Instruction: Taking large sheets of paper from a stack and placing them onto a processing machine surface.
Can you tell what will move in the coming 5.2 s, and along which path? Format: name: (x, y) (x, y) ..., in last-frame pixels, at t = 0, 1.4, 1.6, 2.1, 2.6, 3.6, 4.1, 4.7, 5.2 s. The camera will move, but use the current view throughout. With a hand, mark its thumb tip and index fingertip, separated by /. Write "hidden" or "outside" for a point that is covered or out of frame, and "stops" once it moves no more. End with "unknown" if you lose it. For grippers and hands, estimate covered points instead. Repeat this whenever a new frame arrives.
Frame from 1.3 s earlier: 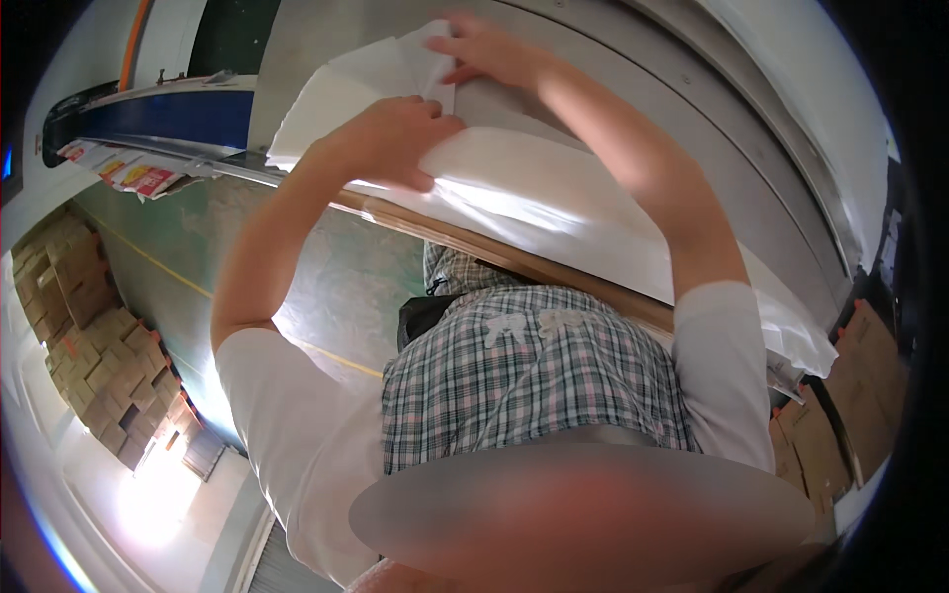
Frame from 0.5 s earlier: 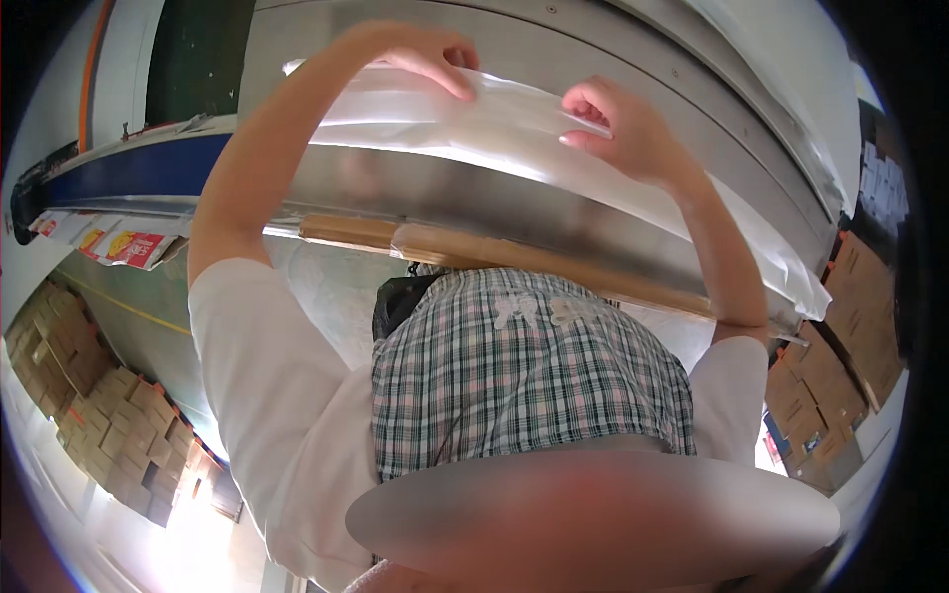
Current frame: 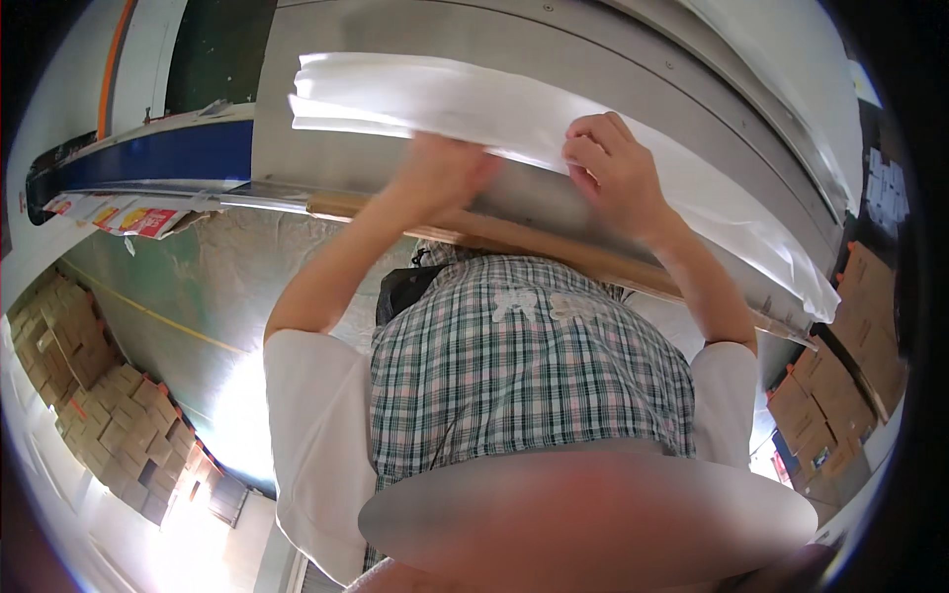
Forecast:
long bundle of white tissue paper: (593, 148) (612, 158) (644, 172) (580, 149) (623, 179) (539, 225) (465, 197) (412, 149) (262, 152)
left hand: (490, 161)/(493, 130) (398, 85)/(371, 75) (464, 90)/(428, 76) (513, 111)/(474, 95) (457, 112)/(424, 99) unknown
right hand: (574, 156)/(574, 150) (791, 262)/(802, 251) (818, 276)/(825, 268) (833, 279)/(833, 277) (807, 240)/(806, 235) (710, 237)/(704, 237) (761, 274)/(733, 245) (722, 247)/(709, 219) (616, 207)/(602, 186)

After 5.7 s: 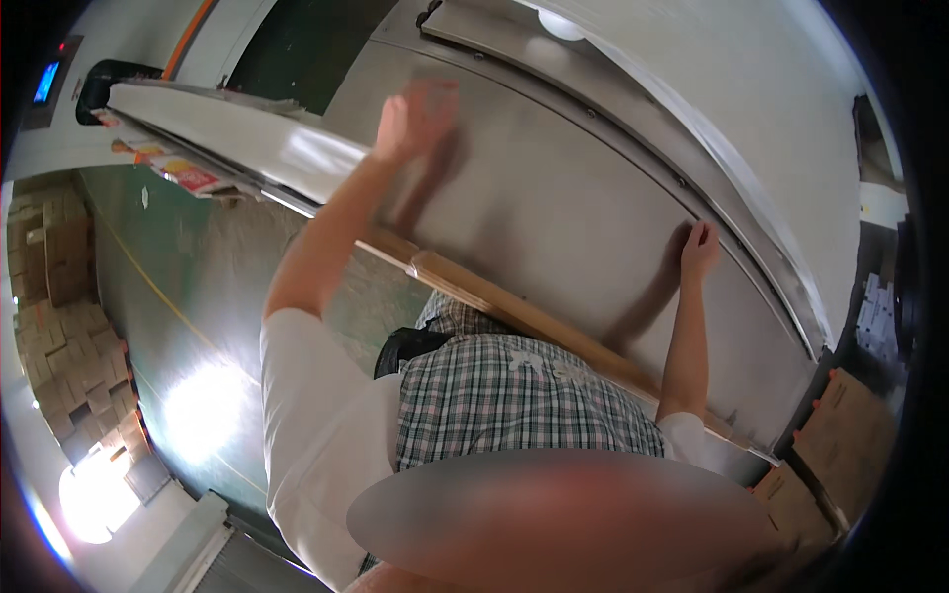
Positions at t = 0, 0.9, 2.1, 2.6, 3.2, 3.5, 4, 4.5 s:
long bundle of white tissue paper: hidden (653, 78) (681, 102) (703, 121) (750, 180) (745, 186) (766, 220) (674, 339)
left hand: (451, 99)/(453, 83) outside (558, 67)/(580, 25) (522, 41)/outside (427, 27)/outside (451, 27)/outside outside (405, 172)/(422, 138)
right hand: (699, 221)/(700, 223) (696, 227)/(698, 233) (589, 30)/(592, 24) (742, 156)/(752, 152) (813, 314)/(823, 280) (814, 327)/(829, 306) (833, 359)/(847, 347) (761, 424)/(776, 412)

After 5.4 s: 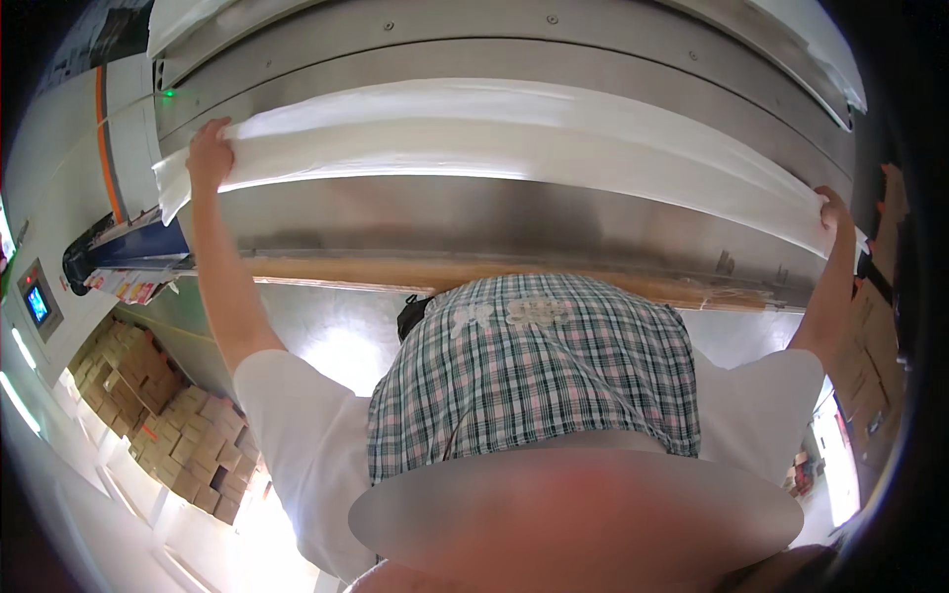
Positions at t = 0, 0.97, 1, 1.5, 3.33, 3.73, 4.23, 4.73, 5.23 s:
long bundle of white tissue paper: (512, 133) (337, 150) (331, 150) (346, 122) (392, 162) (421, 152) (610, 188) (622, 161) (407, 231)
left hand: (221, 141)/(227, 122) (225, 168)/(209, 151) (217, 166)/(200, 150) (172, 136)/(173, 128) (174, 226)/(188, 211) (172, 207)/(166, 199) (266, 155)/(257, 146) (282, 153)/(270, 147) (273, 220)/(247, 207)
right hand: (831, 224)/(819, 190) (403, 149)/(391, 141) (404, 149)/(391, 142) (256, 170)/(229, 175) (284, 225)/(267, 217) (575, 160)/(562, 125) (827, 206)/(832, 200) (827, 144)/(828, 142) (737, 178)/(732, 148)

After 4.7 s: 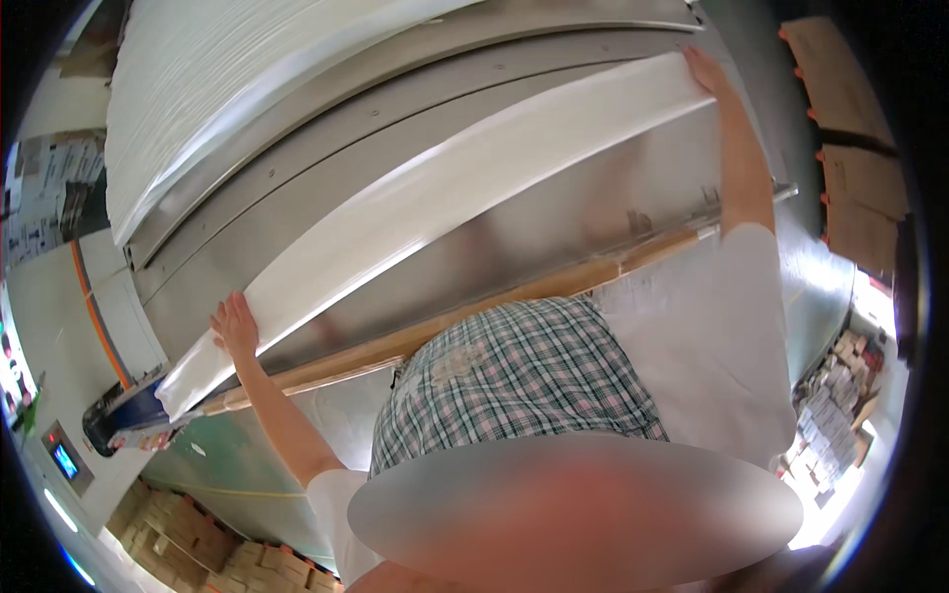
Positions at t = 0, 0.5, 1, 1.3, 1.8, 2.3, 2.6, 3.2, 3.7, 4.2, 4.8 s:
long bundle of white tissue paper: (415, 200) (338, 286) (222, 358) (189, 381) (92, 430) stops
thin white wrapping sheet: hidden hidden hidden hidden (197, 151) (197, 151) (197, 151) (221, 133) (194, 171) (217, 165) (224, 152)
left hand: (235, 300)/(227, 298) (245, 355)/(222, 350) (252, 352)/(234, 349) (241, 377)/(227, 361) (151, 535)/(156, 539) (104, 457)/(106, 457) (116, 250)/(121, 241) (129, 231)/(138, 221) (130, 271)/(129, 260) (124, 254)/(125, 249) (118, 232)/(123, 227)
right hand: (678, 50)/(682, 47) (595, 143)/(580, 120) (372, 257)/(372, 241) (276, 315)/(289, 301) (332, 156)/(331, 147) (351, 159)/(350, 148) stops

